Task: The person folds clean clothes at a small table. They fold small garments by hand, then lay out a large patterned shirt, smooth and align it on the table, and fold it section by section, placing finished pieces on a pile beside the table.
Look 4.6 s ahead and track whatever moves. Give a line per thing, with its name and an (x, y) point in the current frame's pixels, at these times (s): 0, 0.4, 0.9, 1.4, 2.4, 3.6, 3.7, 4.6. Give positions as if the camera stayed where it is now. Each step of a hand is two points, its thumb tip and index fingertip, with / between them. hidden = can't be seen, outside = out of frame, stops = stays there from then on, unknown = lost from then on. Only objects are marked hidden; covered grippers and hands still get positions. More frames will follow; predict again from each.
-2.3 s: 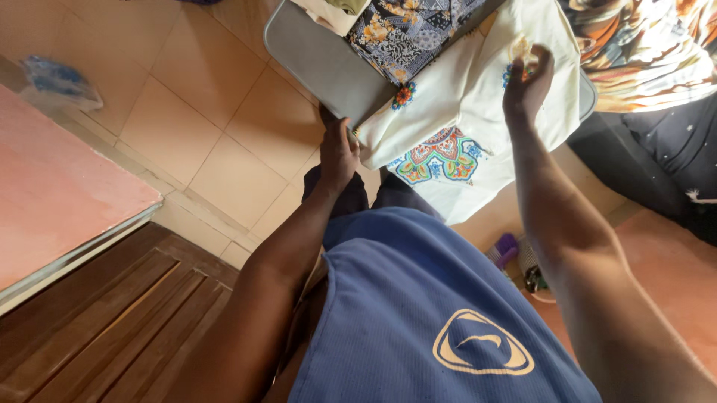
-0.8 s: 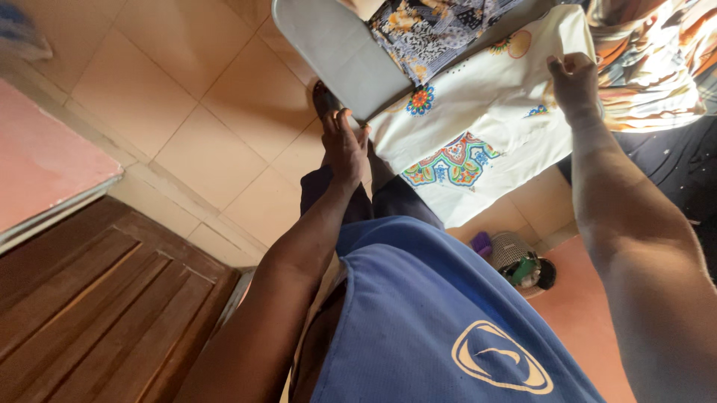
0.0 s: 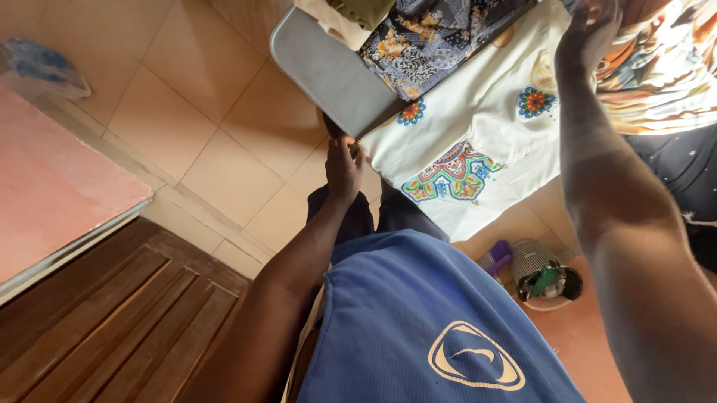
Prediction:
cream shirt with colorful mandala print: (476, 129) (476, 115) (481, 122) (470, 134) (461, 141) (444, 122) (446, 121) (467, 119)
left hand: (366, 150)/(352, 139) (363, 158)/(364, 134) (376, 157)/(384, 136) (359, 177)/(361, 156) (351, 161)/(343, 155) (328, 147)/(324, 138) (327, 145)/(325, 138) (364, 144)/(378, 131)
right hand: (580, 9)/(593, 1) (532, 93)/(553, 80) (555, 85)/(561, 95) (535, 41)/(549, 37) (539, 38)/(543, 31) unknown

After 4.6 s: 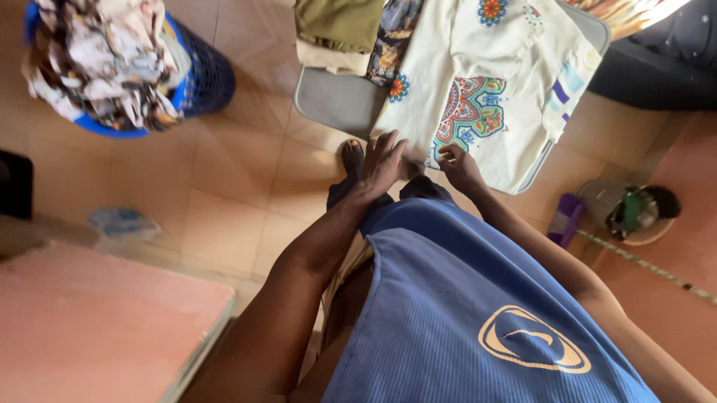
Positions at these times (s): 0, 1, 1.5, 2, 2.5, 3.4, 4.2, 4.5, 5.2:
cream shirt with colorful mandala print: (479, 90) (483, 51) (477, 40) (490, 25) (486, 35) (487, 28) (492, 17) (499, 5) (489, 20)
left hand: (399, 156)/(405, 139) (441, 9)/outside outside outside outside (415, 34)/(406, 30) (406, 24)/(402, 10) outside outside
right hand: (440, 159)/(442, 151) (500, 39)/(528, 39) (513, 12)/(514, 19) (445, 70)/(445, 60) (468, 61)/(471, 68) (469, 59)/(462, 64) (459, 65)/(460, 71) (451, 48)/(452, 42) (421, 69)/(420, 54)

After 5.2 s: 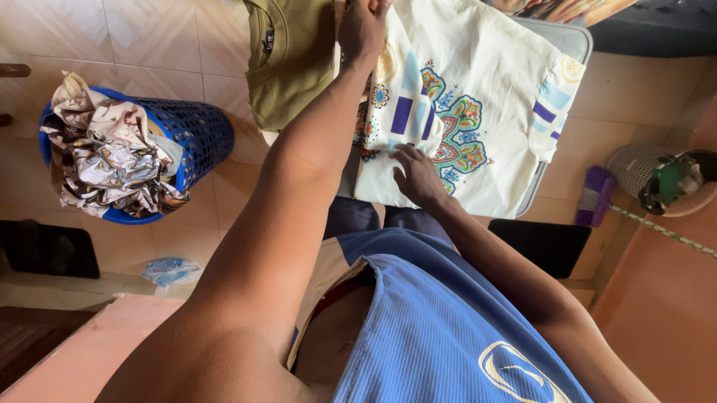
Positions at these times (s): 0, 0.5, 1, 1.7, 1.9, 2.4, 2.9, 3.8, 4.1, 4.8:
cream shirt with colorful mandala print: (462, 103) (456, 105) (436, 113) (423, 109) (424, 108) (429, 100) (444, 111) (450, 130) (478, 117) (467, 123)
left hand: outside/(369, 6) (377, 82)/(366, 85) (358, 149)/(354, 154) (354, 149)/(346, 150) (353, 149)/(346, 152) (357, 144)/(346, 143) (364, 156)/(362, 144) (385, 141)/(393, 130) (423, 89)/(445, 86) (416, 90)/(427, 81)
right hand: (394, 172)/(390, 155) (385, 138)/(382, 117) (361, 73)/(370, 36) (374, 37)/(341, 18) (380, 10)/outside (380, 4)/outside (390, 112)/(389, 107) (433, 159)/(436, 142) (451, 142)/(452, 117) (444, 144)/(447, 147)

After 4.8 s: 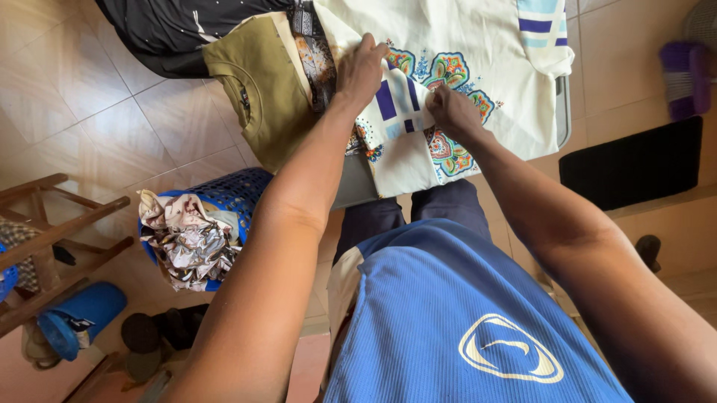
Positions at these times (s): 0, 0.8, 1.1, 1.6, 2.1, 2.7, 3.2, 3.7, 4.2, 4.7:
cream shirt with colorful mandala print: (446, 69) (438, 64) (447, 67) (454, 67) (450, 54) (483, 48) (463, 43) (451, 56) (440, 58) (425, 75)
left hand: (380, 65)/(385, 51) (365, 127)/(362, 115) (375, 131)/(373, 118) (440, 144)/(445, 138) (530, 110)/(531, 100) (562, 27)/(540, 17) (514, 1)/outside (513, 0)/outside (502, 2)/outside (395, 52)/(393, 46)
right hand: (432, 100)/(439, 103) (415, 128)/(419, 119) (431, 134)/(429, 129) (535, 117)/(532, 116) (581, 33)/(570, 56) (572, 37)/(572, 32) (547, 63)/(557, 49) (551, 118)/(558, 118) (545, 143)/(551, 143) (453, 169)/(458, 163)

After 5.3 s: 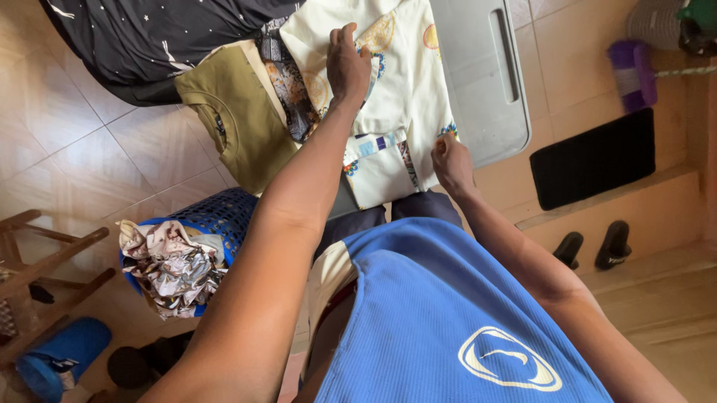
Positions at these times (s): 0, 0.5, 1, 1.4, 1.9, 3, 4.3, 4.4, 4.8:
cream shirt with colorful mandala print: (381, 92) (387, 79) (381, 80) (380, 79) (377, 85) (383, 126) (406, 122) (406, 115) (401, 107)
left hand: (365, 48)/(352, 25) (361, 67)/(337, 62) (361, 82)/(356, 83) (343, 87)/(338, 87) (336, 92)/(325, 89) (412, 188)/(406, 194) (397, 79)/(391, 71) (404, 54)/(393, 46) unknown
right hand: (435, 145)/(439, 144) (429, 42)/(428, 31) outside (405, 11)/(403, 1) outside (417, 215)/(420, 213) (468, 154)/(477, 151) (465, 150)/(474, 151) (464, 160)/(472, 164)

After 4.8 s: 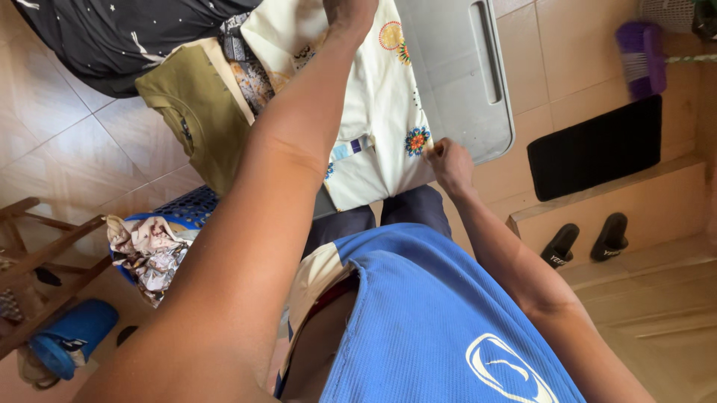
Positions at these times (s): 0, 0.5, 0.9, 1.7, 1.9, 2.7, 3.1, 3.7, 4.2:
cream shirt with colorful mandala print: (361, 95) (359, 94) (355, 96) (349, 108) (348, 109) (338, 114) (336, 116) (349, 105) (349, 100)
right hand: (424, 150)/(435, 155) (428, 159)/(442, 158) (374, 152)/(388, 146) (375, 143)/(386, 145) (382, 164)/(388, 161) (384, 108)/(384, 111) (371, 87)/(373, 89) (404, 92)/(412, 93) (385, 0)/(393, 5)

